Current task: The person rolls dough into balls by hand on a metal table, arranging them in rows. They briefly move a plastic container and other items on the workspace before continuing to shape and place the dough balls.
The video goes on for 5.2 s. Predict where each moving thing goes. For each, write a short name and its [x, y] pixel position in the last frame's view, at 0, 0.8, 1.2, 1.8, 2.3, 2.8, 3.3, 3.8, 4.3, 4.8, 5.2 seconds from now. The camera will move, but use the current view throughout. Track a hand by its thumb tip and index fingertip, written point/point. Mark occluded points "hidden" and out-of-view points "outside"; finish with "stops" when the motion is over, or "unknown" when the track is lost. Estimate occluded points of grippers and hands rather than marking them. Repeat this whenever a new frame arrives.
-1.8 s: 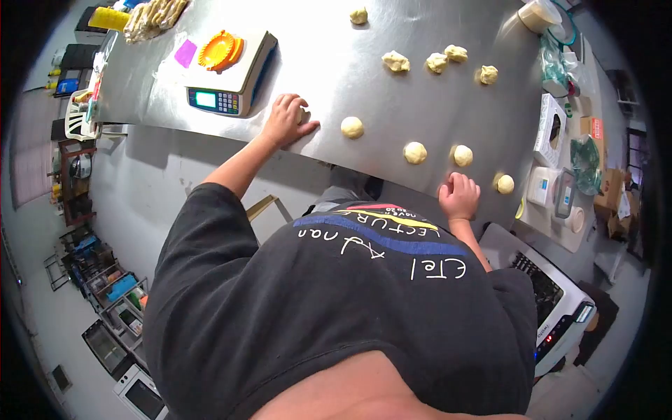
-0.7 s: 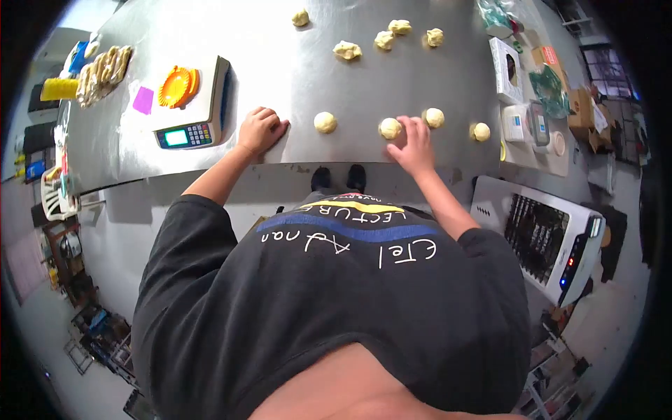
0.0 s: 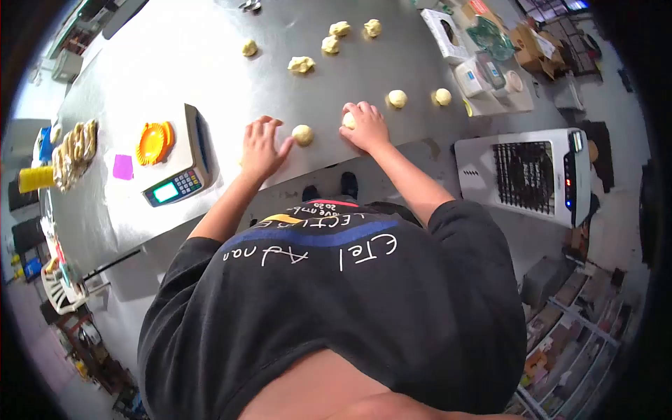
dough ball: [302, 134] [304, 131] [345, 118] hidden hidden hidden hidden hidden hidden hidden hidden
dough piece: [372, 27] [372, 27] [372, 27] [372, 27] [374, 32] [404, 51] [404, 40] [411, 51] [412, 46] [398, 56] [412, 48]
left hand: [292, 142]/[279, 123] [309, 141]/[296, 118] [364, 86]/[350, 65] unknown
right hand: [346, 128]/[349, 112] [403, 109]/[404, 84] [498, 64]/[503, 42] unknown

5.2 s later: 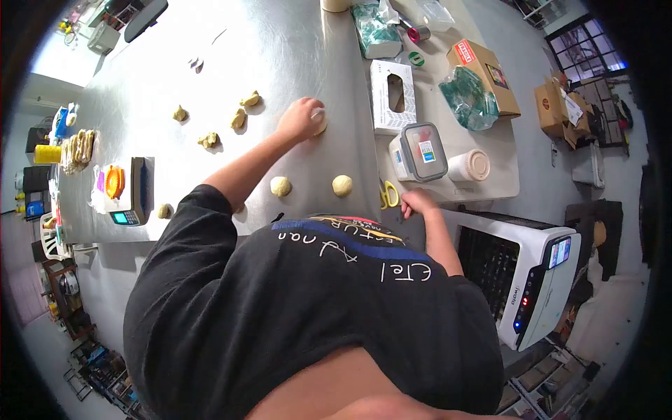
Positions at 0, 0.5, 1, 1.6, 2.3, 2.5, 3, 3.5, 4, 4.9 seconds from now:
dough piece: [316, 122] [323, 120] [315, 127] [316, 120] [316, 126] [318, 128] [329, 114] [312, 130] stops
left hand: [320, 115]/[319, 108] [336, 117]/[329, 120] [319, 116]/[319, 113] [333, 117]/[325, 117] [314, 117]/[317, 113] [329, 127]/[329, 116] [342, 111]/[335, 112] [305, 125]/[310, 117] [334, 124]/[324, 120] [324, 135]/[325, 121]

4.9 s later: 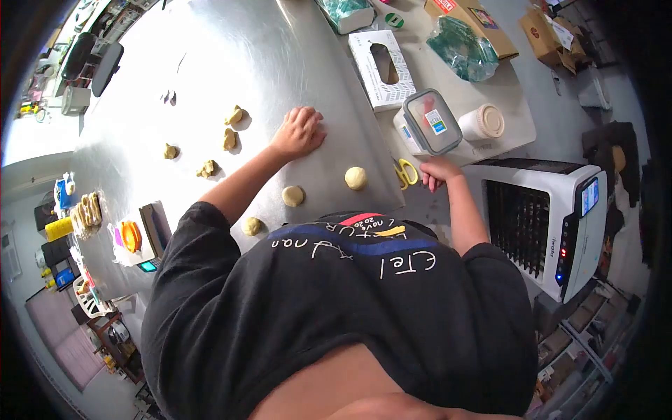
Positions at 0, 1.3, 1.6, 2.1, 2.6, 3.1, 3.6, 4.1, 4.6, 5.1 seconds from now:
dough piece: [307, 130] [299, 118] [305, 122] [303, 110] [307, 117] [305, 111] [303, 119] [307, 113] [305, 109] [300, 107]
left hand: [320, 131]/[317, 116] [320, 113]/[310, 116] [312, 124]/[304, 111] [321, 120]/[312, 115] [309, 127]/[308, 109] [317, 114]/[316, 106] [313, 126]/[311, 110] [313, 112]/[305, 105] [308, 120]/[303, 106] [310, 118]/[309, 110]

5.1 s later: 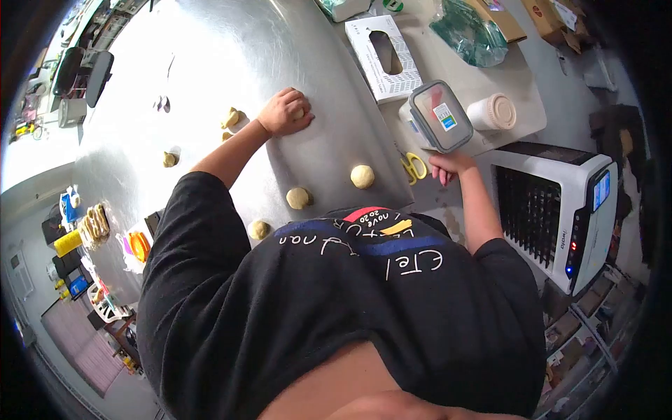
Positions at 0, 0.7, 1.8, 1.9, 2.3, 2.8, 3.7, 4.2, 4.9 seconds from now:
dough piece: [296, 112] [310, 112] stops
dough piece: [231, 118] [231, 118] [222, 119] [228, 122] [266, 138] [271, 115] [269, 129] stops
left hand: [310, 116]/[308, 108] [268, 102]/[279, 101] [242, 104]/[229, 94] [238, 118]/[239, 109] [276, 131]/[277, 127] [284, 104]/[280, 109] [284, 117]/[278, 121] [288, 125]/[281, 117] [284, 117]/[277, 123]

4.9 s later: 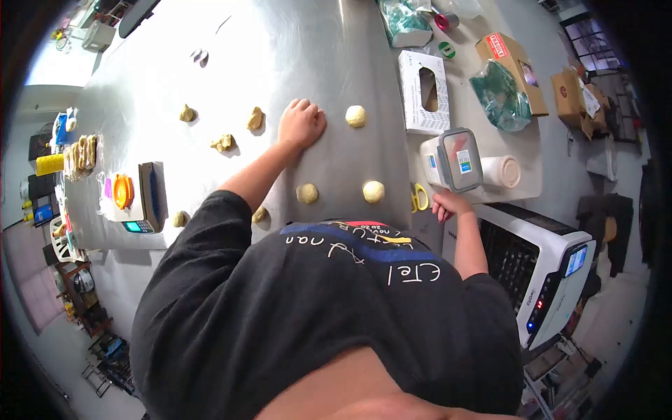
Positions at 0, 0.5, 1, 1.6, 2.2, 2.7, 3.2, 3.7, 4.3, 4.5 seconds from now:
dough piece: [306, 122] [310, 120] [310, 136] [310, 123] [302, 125] [300, 134] [297, 127] [292, 126] [301, 119] [303, 124]
left hand: [322, 114]/[313, 116] [324, 97]/[311, 103] [327, 130]/[322, 121] [321, 123]/[311, 114] [323, 125]/[312, 121] [313, 130]/[305, 116] [316, 122]/[308, 121] [311, 129]/[305, 110] [318, 120]/[311, 119] [313, 133]/[306, 116]

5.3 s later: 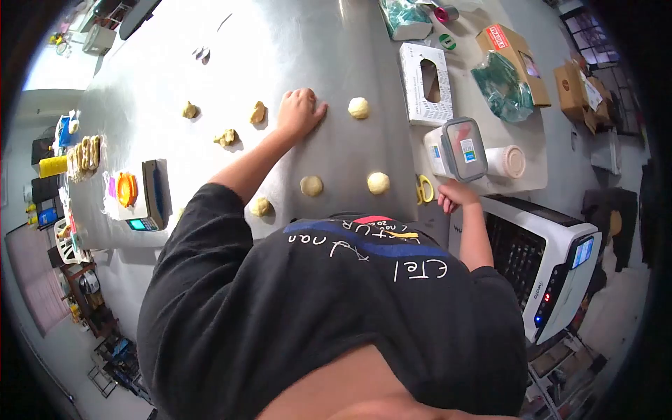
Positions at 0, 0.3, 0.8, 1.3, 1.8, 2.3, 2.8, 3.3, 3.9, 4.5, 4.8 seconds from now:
dough piece: [257, 112] [257, 112] [257, 112] [257, 112] [257, 112] [257, 112] [257, 112] [257, 112] [257, 112] [262, 111] [271, 103]
dough piece: [226, 138] [226, 138] [226, 138] [226, 138] [226, 138] [226, 138] [226, 138] [226, 138] [220, 138] [189, 150] [189, 150]
left hand: [318, 106]/[311, 103] [314, 118]/[312, 103] [320, 103]/[312, 100] [318, 113]/[315, 110] [296, 108]/[291, 98] [312, 112]/[303, 110] [308, 106]/[307, 103] [332, 116]/[324, 101] [224, 137]/[216, 129] [262, 105]/[260, 103] [277, 101]/[275, 102]
right hand: [440, 190]/[441, 203] [440, 191]/[440, 203] [440, 190]/[439, 202] [439, 189]/[440, 202] [439, 189]/[440, 203] [439, 191]/[439, 204] [362, 126]/[362, 112] [353, 110]/[353, 108] [371, 103]/[373, 83] [407, 201]/[418, 191] [407, 200]/[419, 191]

